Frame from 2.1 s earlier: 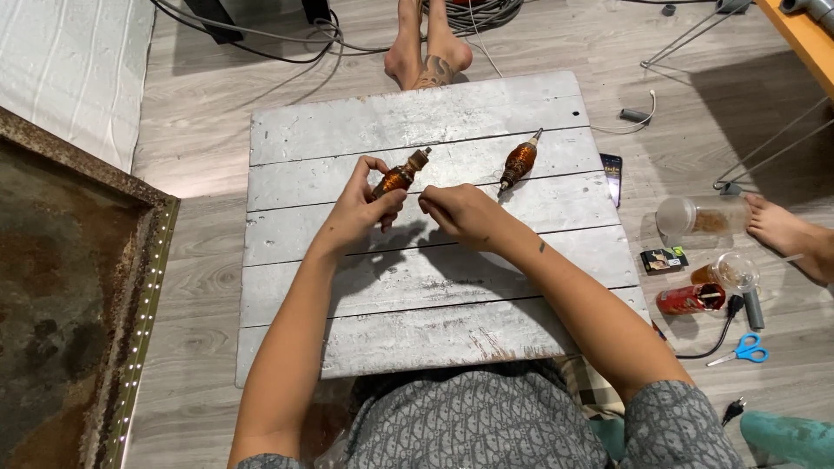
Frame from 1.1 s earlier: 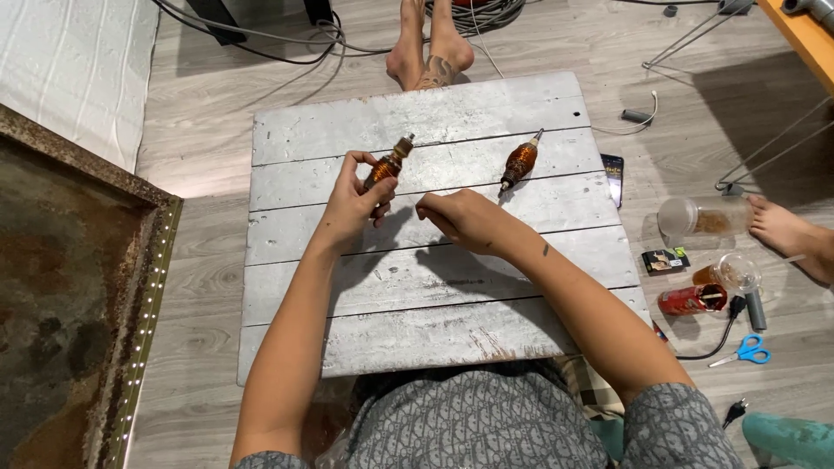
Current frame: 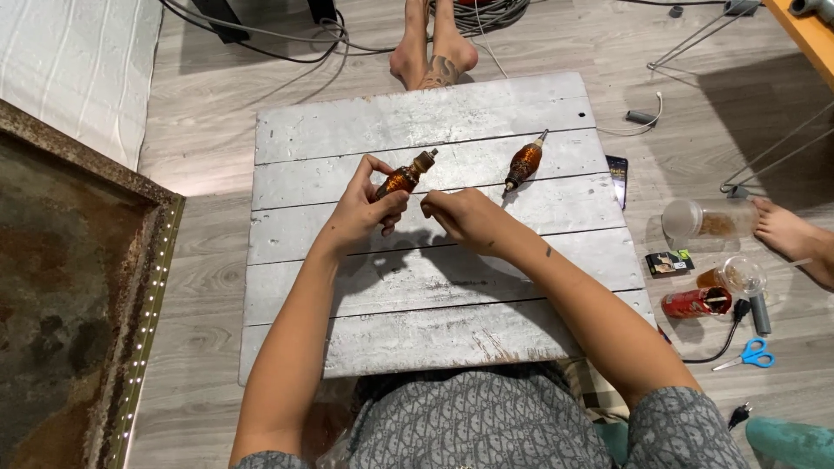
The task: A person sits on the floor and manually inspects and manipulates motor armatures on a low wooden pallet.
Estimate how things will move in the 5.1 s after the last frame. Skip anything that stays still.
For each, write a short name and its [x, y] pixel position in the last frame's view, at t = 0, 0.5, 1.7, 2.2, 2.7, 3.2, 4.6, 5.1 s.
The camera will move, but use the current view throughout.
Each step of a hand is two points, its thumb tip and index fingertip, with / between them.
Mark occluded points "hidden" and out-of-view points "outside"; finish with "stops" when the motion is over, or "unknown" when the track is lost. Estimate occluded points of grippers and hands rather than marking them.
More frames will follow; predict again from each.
copper-wound motor armature with wire-wrapped shaft: [397, 184] [412, 252] [411, 213] [401, 233] [400, 198] [391, 185] [394, 190] [411, 233]
left hand: [406, 193]/[392, 172] [415, 260]/[412, 238] [423, 230]/[409, 207] [413, 249]/[416, 223] [413, 211]/[395, 184] [400, 198]/[385, 174] [406, 207]/[393, 176] [419, 255]/[414, 226]
right hand: [431, 205]/[428, 212] [445, 209]/[448, 217] [435, 198]/[436, 212] [433, 222]/[425, 210] [430, 220]/[440, 232] [424, 223]/[428, 233] [427, 215]/[416, 222] [443, 205]/[427, 201]

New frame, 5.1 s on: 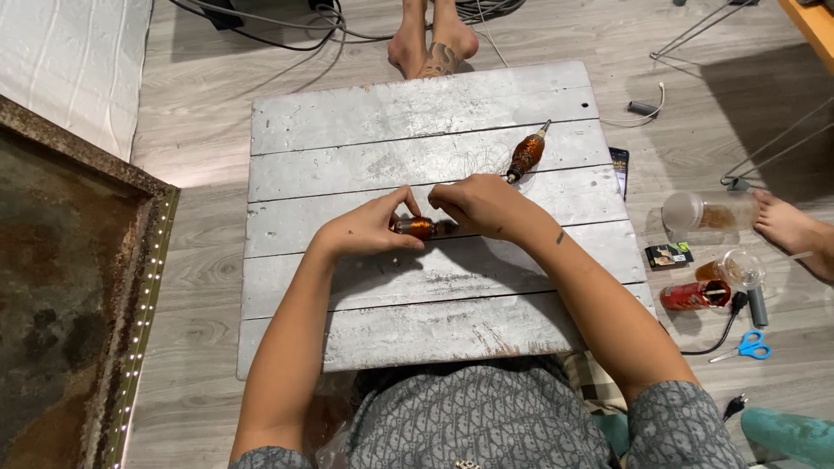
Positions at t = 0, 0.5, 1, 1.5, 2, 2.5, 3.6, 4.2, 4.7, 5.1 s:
copper-wound motor armature with wire-wrapped shaft: [412, 227] [384, 173] [302, 128] [397, 245] [377, 174] [405, 243] [409, 184] [403, 194] [413, 208] [413, 207]
left hand: [419, 249]/[415, 219] [400, 191]/[379, 159] [308, 128]/[291, 123] [400, 261]/[404, 233] [391, 191]/[373, 163] [411, 258]/[413, 229] [417, 184]/[421, 182] [403, 197]/[421, 178] [416, 229]/[426, 192] [420, 234]/[418, 187]
right hand: [444, 198]/[428, 194] [423, 205]/[420, 214] [398, 220]/[399, 228] [447, 169]/[436, 187] [418, 211]/[410, 224] [444, 187]/[435, 198] [434, 194]/[434, 205] [453, 178]/[440, 189] [462, 171]/[445, 179] [461, 173]/[443, 177]

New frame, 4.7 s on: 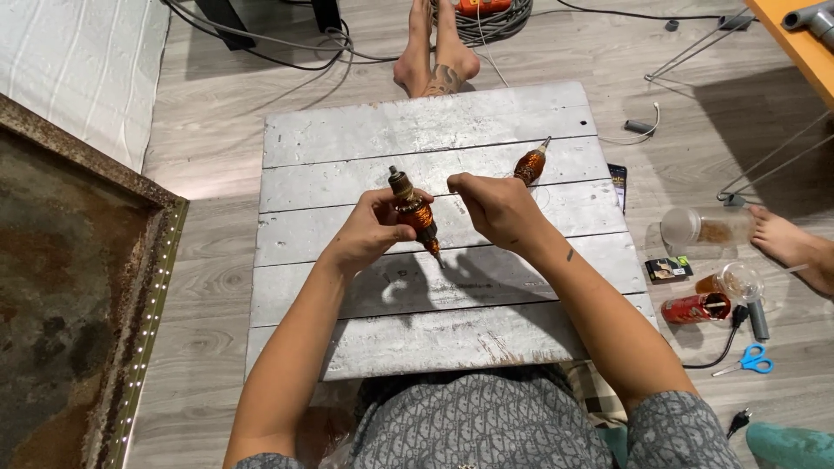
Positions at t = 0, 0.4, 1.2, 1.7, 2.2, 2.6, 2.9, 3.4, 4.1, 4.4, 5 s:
copper-wound motor armature with wire-wrapped shaft: [416, 216] [416, 215] [403, 185] [398, 185] [420, 226] [415, 216] [389, 176] [302, 138] [199, 148] [150, 163] [175, 139]
left hand: [418, 237]/[428, 201] [422, 241]/[420, 197] [418, 204]/[398, 167] [413, 199]/[400, 167] [427, 246]/[427, 207] [416, 236]/[412, 195] [390, 190]/[377, 155] [292, 149]/[280, 126] [191, 156]/[195, 158] [142, 173]/[156, 166] [166, 147]/[167, 154]
right hand: [462, 181]/[446, 189] [462, 183]/[444, 187] [422, 222]/[419, 237] [437, 215]/[428, 218] [455, 192]/[443, 197] [416, 231]/[419, 241] [431, 213]/[415, 214] [433, 227]/[416, 181] [506, 155]/[515, 174] [610, 87]/[599, 116] [430, 191]/[414, 127]

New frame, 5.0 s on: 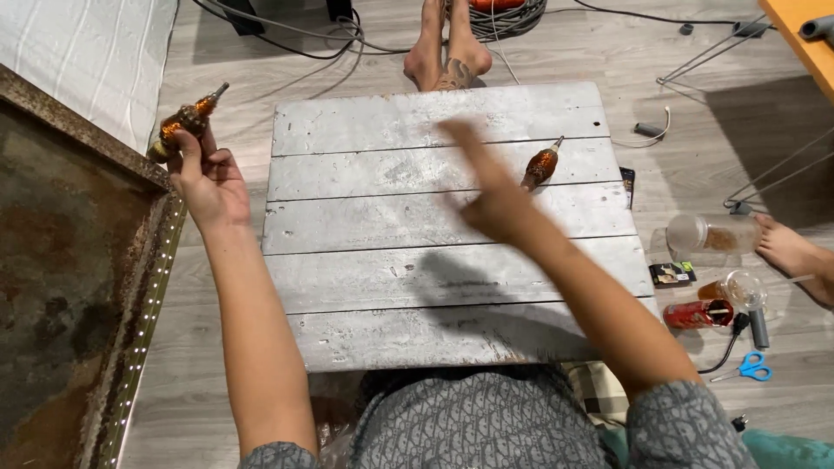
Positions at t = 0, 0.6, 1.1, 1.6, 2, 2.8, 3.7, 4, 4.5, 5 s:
copper-wound motor armature with wire-wrapped shaft: [186, 124] [173, 132] [130, 159] [71, 185] [63, 177] [406, 127] [447, 205] [427, 192] [431, 195] [413, 183]
left hand: [178, 131]/[177, 138] [168, 143]/[172, 140] [120, 168]/[140, 155] [63, 198]/[73, 185] [61, 189]/[63, 180] [409, 136]/[391, 112] [454, 224]/[451, 186] [430, 212]/[421, 175] [439, 217]/[433, 178] [413, 200]/[408, 165]
right hand: [444, 187]/[433, 121] [389, 217]/[392, 214] [587, 144]/[573, 157] [729, 128]/[695, 141] [681, 143]/[662, 150] [403, 210]/[409, 176] [484, 161]/[483, 164] [446, 206]/[447, 209] [479, 180]/[462, 179] [434, 227]/[420, 227]

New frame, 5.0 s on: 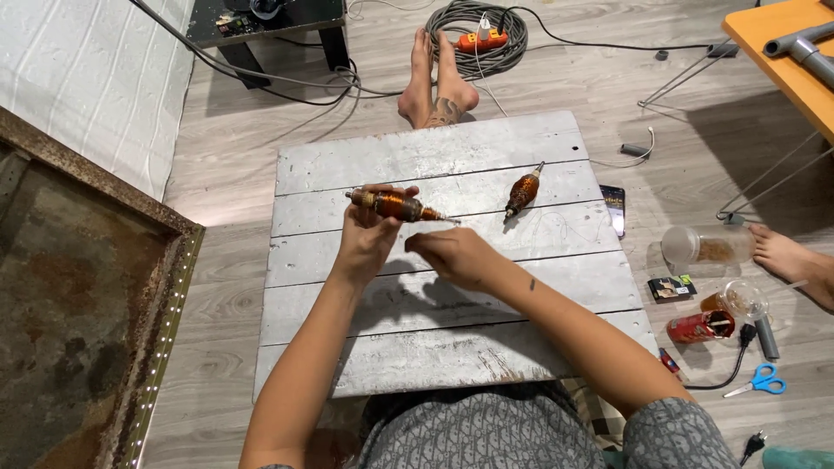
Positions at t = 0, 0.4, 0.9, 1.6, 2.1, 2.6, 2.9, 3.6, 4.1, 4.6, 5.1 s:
copper-wound motor armature with wire-wrapped shaft: [397, 207] [397, 199] [414, 225] [403, 209] [408, 237] [386, 190] [393, 202] [388, 209] [417, 224] [377, 214] [315, 168]
left hand: [398, 223]/[392, 192] [414, 212]/[396, 185] [421, 241]/[417, 209] [412, 228]/[400, 197] [405, 257]/[404, 219] [390, 197]/[375, 174] [403, 217]/[390, 189] [382, 224]/[378, 193] [424, 242]/[417, 210] [368, 228]/[364, 194] [307, 176]/[301, 172]
right hand: [422, 247]/[409, 248] [435, 236]/[423, 239] [462, 203]/[447, 208] [432, 242]/[414, 241] [442, 222]/[433, 223] [412, 243]/[409, 249] [428, 232]/[417, 234] [409, 254]/[405, 259] [447, 213]/[441, 216] [425, 235]/[420, 239] [413, 241]/[405, 243]

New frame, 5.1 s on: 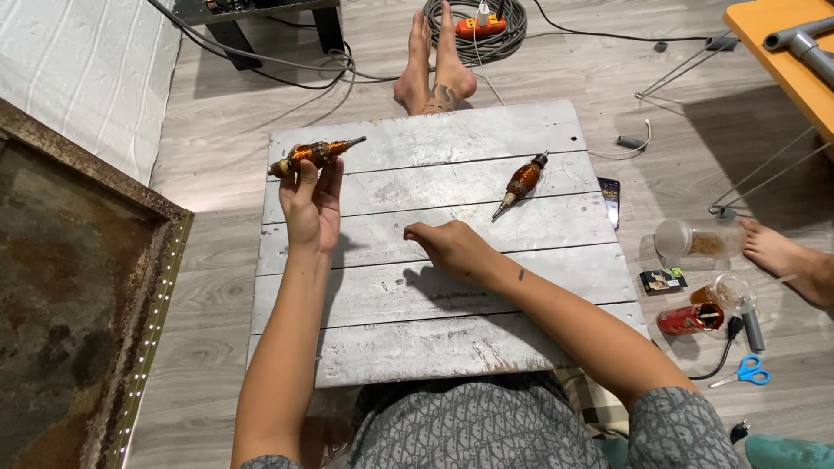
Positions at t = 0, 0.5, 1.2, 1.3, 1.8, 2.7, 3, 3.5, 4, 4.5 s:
copper-wound motor armature with wire-wrapped shaft: [314, 155] [315, 157] [335, 161] [350, 163] [399, 189] [399, 194] [426, 223] [409, 200] [422, 236] [417, 219]
left hand: [305, 162]/[299, 158] [318, 158]/[300, 150] [347, 163]/[323, 146] [364, 169]/[339, 150] [411, 201]/[396, 176] [410, 208]/[394, 180] [429, 242]/[425, 205] [416, 219]/[402, 187] [426, 258]/[419, 222] [423, 236]/[416, 204]
right hand: [413, 232]/[405, 233] [409, 263]/[402, 272] [423, 266]/[427, 212] [432, 228]/[432, 172] [431, 220]/[419, 217] [417, 244]/[411, 250] [464, 197]/[451, 197] [418, 252]/[418, 254] [443, 213]/[434, 215] [449, 217]/[435, 216]

